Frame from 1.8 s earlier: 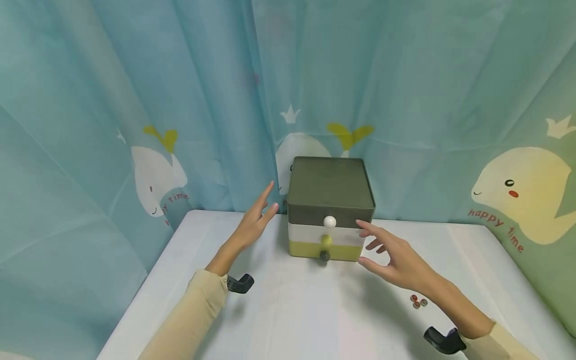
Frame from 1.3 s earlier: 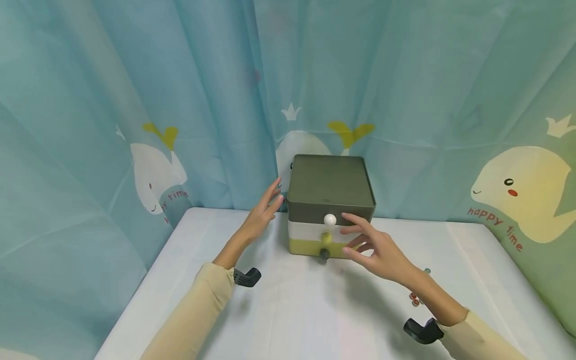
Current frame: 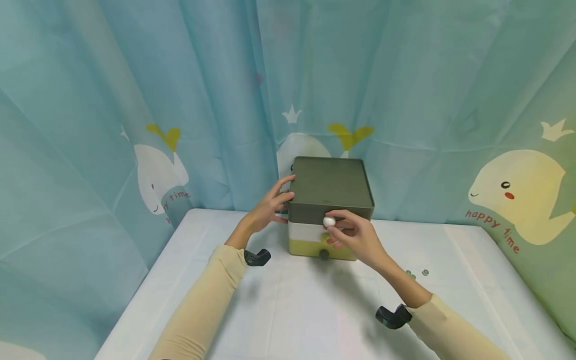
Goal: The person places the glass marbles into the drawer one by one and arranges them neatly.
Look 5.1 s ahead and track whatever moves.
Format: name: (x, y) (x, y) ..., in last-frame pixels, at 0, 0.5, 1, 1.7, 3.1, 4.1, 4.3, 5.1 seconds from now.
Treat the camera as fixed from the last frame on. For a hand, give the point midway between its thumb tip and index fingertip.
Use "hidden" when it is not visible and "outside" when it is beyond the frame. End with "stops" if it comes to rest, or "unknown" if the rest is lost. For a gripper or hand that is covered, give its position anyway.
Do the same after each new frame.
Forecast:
dark green drawer with white knob: (329, 215) (330, 215) (330, 215) (331, 221) (333, 238) (331, 243) stops
right hand: (326, 225) (327, 225) (327, 225) (329, 236) (333, 276) (331, 285) (331, 286) (354, 296)

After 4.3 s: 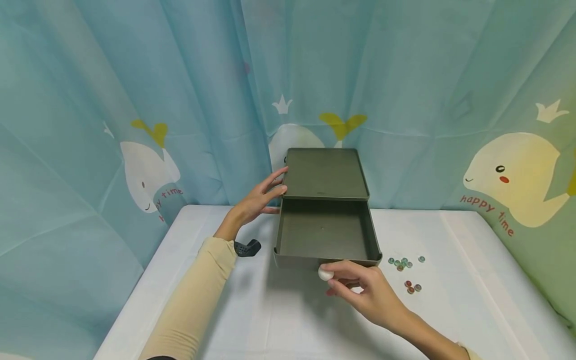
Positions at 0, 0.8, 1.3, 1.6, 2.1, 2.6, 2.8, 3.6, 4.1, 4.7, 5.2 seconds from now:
right hand: (326, 280) (349, 289) (388, 285) (401, 263) (417, 246) (428, 249) (428, 251) (424, 260) stops

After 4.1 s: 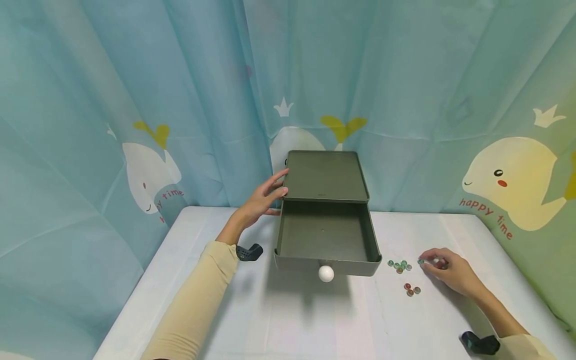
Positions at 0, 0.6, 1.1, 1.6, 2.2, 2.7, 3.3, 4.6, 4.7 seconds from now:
blue-green glass marble: (421, 262) (421, 262) (421, 261) (425, 254) (423, 230) (427, 211) (426, 196) (353, 188) (347, 190)
right hand: (424, 265) (424, 265) (424, 265) (426, 256) (425, 235) (429, 217) (429, 202) (358, 193) (351, 195)

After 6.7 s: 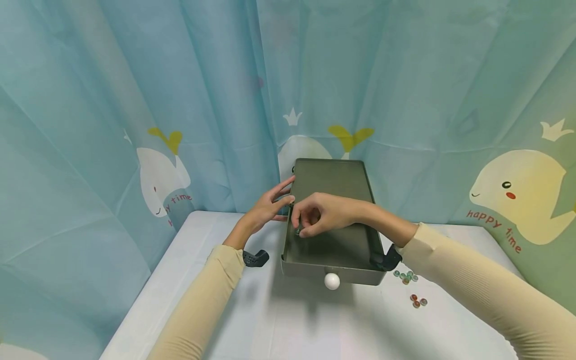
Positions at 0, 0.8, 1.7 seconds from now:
right hand: (300, 235) (299, 230) (324, 219)

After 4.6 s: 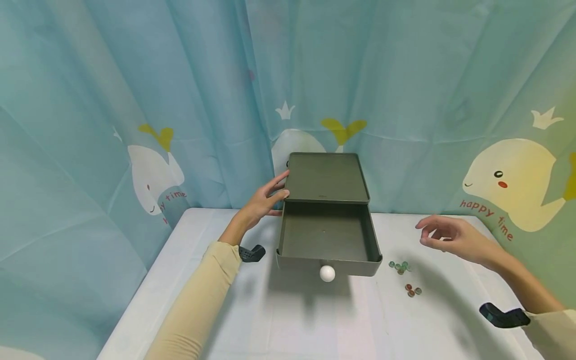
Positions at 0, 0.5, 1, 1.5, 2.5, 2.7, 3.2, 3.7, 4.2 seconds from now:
right hand: (421, 237) (419, 244) (414, 255) (412, 263) (410, 269) stops

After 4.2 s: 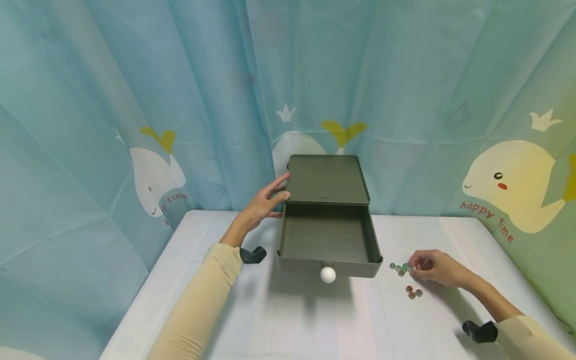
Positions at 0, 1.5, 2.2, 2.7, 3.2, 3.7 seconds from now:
pale blue glass marble: (411, 268) (408, 230) (409, 218) (404, 206) (386, 195) (358, 191)
right hand: (412, 273) (409, 236) (411, 225) (407, 213) (390, 201) (362, 197)

